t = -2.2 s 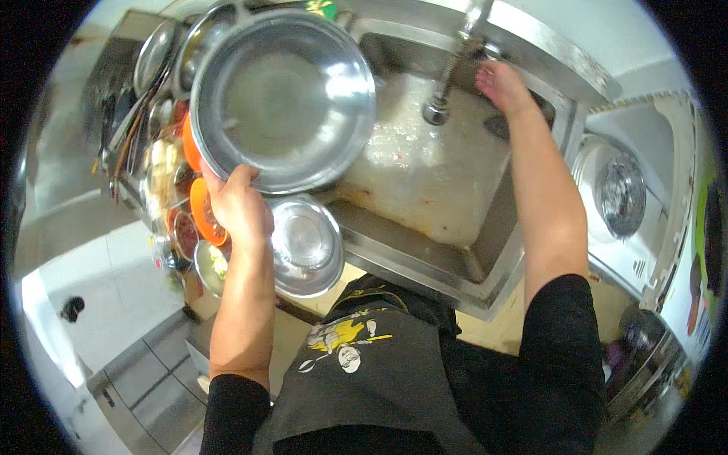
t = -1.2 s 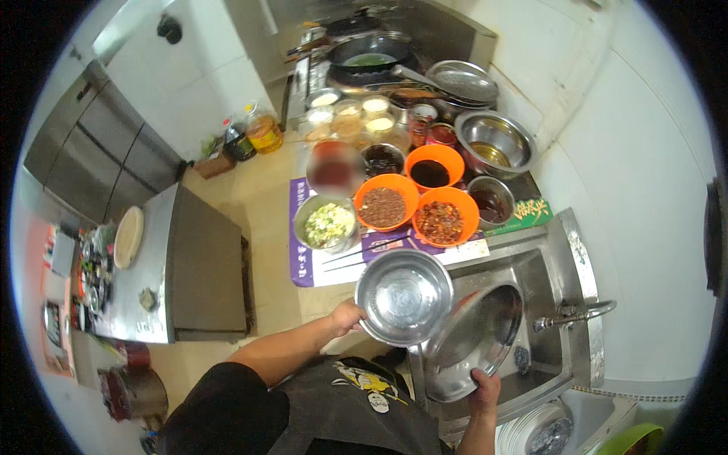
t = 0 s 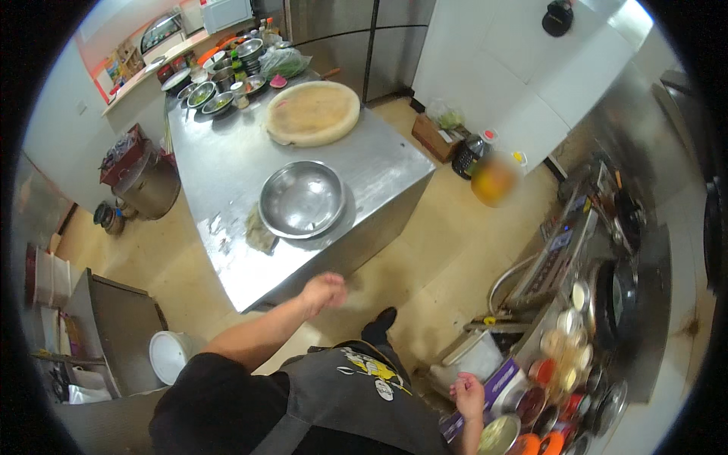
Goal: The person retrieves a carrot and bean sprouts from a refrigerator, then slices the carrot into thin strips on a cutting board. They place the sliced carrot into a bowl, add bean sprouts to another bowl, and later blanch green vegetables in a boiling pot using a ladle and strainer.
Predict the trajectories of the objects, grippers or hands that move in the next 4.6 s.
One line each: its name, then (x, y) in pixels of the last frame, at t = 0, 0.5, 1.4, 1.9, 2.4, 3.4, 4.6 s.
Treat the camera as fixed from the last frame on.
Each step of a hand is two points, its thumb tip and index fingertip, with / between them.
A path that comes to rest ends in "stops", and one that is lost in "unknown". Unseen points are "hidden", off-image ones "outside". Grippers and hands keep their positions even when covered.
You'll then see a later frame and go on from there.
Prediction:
plastic bag of cabbage: (446, 115) (446, 115) (446, 115) (446, 115) (443, 115) (444, 103) (384, 48)
left lower refrigerator door: (336, 63) (336, 63) (336, 63) (336, 63) (333, 77) (314, 108) (314, 108)
left hand: (342, 289)/(345, 283) (429, 198)/(428, 192) (403, 151)/(398, 155) (379, 93)/(374, 95) (360, 41)/(359, 41) (415, 76)/(413, 77) (406, 11)/(405, 13)
right hand: (458, 380)/(458, 375) (512, 206)/(510, 203) (517, 158)/(516, 160) (489, 115)/(489, 118) (446, 108)/(449, 111) (450, 94)/(450, 95) (404, 28)/(395, 27)

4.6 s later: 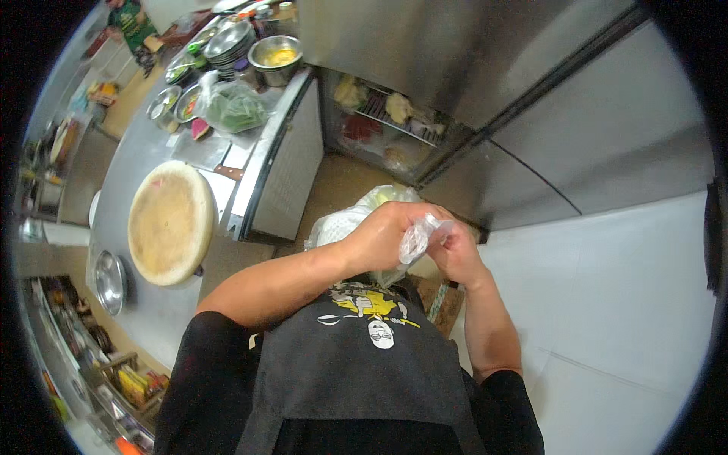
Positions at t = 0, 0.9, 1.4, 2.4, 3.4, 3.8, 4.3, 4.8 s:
plastic bag of cabbage: (358, 227) (367, 187) (353, 190) (376, 131) hidden hidden hidden hidden
right lower refrigerator door: (495, 188) (495, 188) (495, 188) (495, 188) (495, 188) (500, 194) (498, 207) (516, 243)
left hand: (445, 236)/(445, 234) (395, 150)/(389, 122) (402, 174)/(401, 156) (302, 108)/(303, 104) (315, 297)/(309, 295) (281, 307)/(281, 306) (283, 258)/(284, 255) (322, 247)/(321, 246)
right hand: (414, 251)/(411, 223) (409, 131)/(403, 148) (412, 173)/(409, 168) (471, 113)/(479, 125) (410, 129)/(412, 127) (465, 176)/(465, 176) (445, 204)/(446, 201) (514, 265)/(524, 271)

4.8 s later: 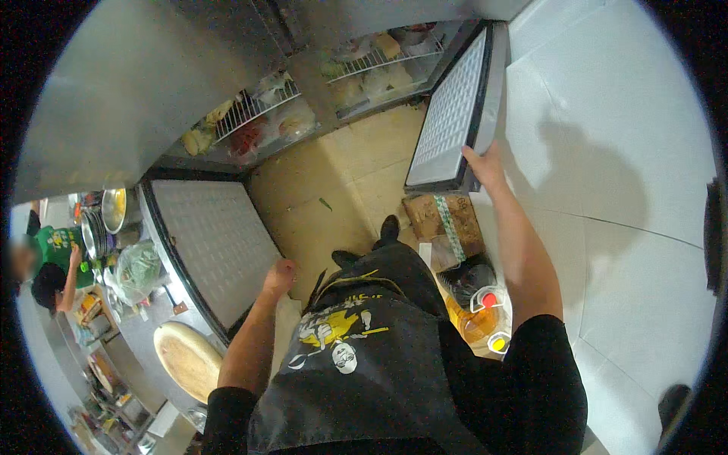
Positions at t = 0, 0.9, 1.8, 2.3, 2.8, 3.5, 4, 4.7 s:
right lower refrigerator door: (455, 108) (469, 132) (467, 137) (466, 130) (462, 93) (445, 146) (429, 118) (429, 118)
bag of bean sprouts: hidden (354, 90) (342, 90) (355, 86) (360, 145) (253, 415) (254, 432) (253, 428)
left hand: (293, 272)/(293, 270) (343, 145)/(340, 141) (334, 104)/(328, 98) (345, 85)/(342, 89) (347, 150)/(347, 160) (236, 421)/(240, 413) (259, 432)/(258, 433) (221, 343)/(219, 342)
right hand: (464, 146)/(485, 137) (482, 168)/(519, 163) (483, 167)/(520, 168) (478, 164)/(514, 171) (481, 172)/(512, 154) (465, 136)/(491, 120) (448, 252)/(450, 252) (329, 167)/(333, 167)

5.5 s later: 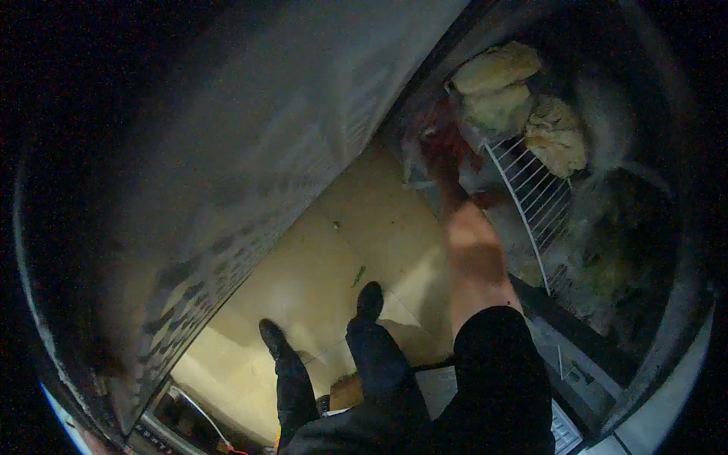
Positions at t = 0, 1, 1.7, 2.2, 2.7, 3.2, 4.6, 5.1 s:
left lower refrigerator door: (239, 182) (275, 351) outside outside outside outside hidden hidden
right lower refrigerator door: (508, 445) (508, 445) outside outside outside hidden hidden hidden
carrot: hidden (490, 416) outside outside (55, 379) (48, 352) stops
left hand: (92, 423)/(84, 402) outside (171, 451)/(163, 434) unknown
right hand: (431, 145)/(430, 146) (468, 436)/(463, 432) outside outside (96, 329)/(65, 261) outside/(129, 433) unknown

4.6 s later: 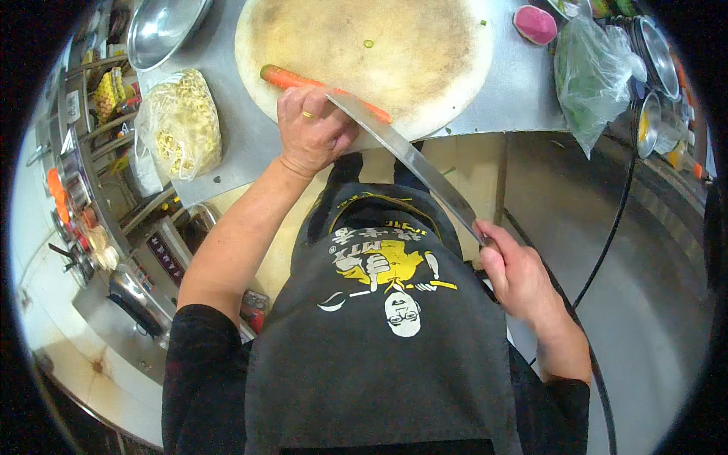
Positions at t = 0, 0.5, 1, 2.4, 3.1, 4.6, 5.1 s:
carrot: (313, 89) (303, 83) (288, 77) (281, 72) stops
cleaver with wooden handle: (398, 154) (381, 135) (361, 116) (339, 106) (342, 127) (321, 109) (309, 96)
left hand: (349, 124)/(356, 109) (351, 125)/(351, 107) (346, 123)/(346, 102) (330, 119)/(326, 99) (314, 108)/(314, 92) (309, 103)/(309, 88) (305, 100)/(303, 87)
right hand: (478, 251)/(479, 222) (457, 230)/(457, 205) (445, 217)/(446, 197) (419, 213)/(422, 192) (418, 241)/(423, 216) (394, 215)/(401, 196) (382, 188)/(385, 179)

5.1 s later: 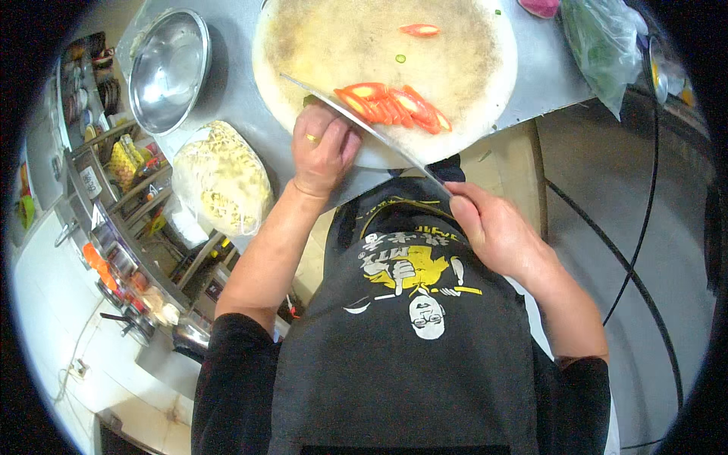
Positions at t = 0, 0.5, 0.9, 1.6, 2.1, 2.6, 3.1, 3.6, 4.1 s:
carrot: (313, 102) (276, 75) stops
cleaver with wooden handle: (364, 127) (476, 23) (466, 10) (473, 23) stops
pile of carrot slices: (392, 108) (402, 108) (406, 113) (412, 116) (409, 117) (424, 129) (416, 124) (407, 123) (401, 127)
left hand: (351, 128)/(346, 116) (354, 101)/(373, 76) (366, 123)/(385, 100) (375, 128)/(396, 109) (381, 127)/(399, 99) (413, 142)/(424, 102) (391, 124)/(393, 94) (371, 137)/(375, 122) (368, 141)/(377, 126)
right hand: (457, 204)/(454, 192) (525, 102)/(533, 77) (496, 74)/(496, 52) (412, 54)/(416, 45) (422, 101)/(421, 93) (433, 117)/(426, 99) (448, 145)/(450, 135) (416, 186)/(419, 185) (430, 114)/(435, 103)

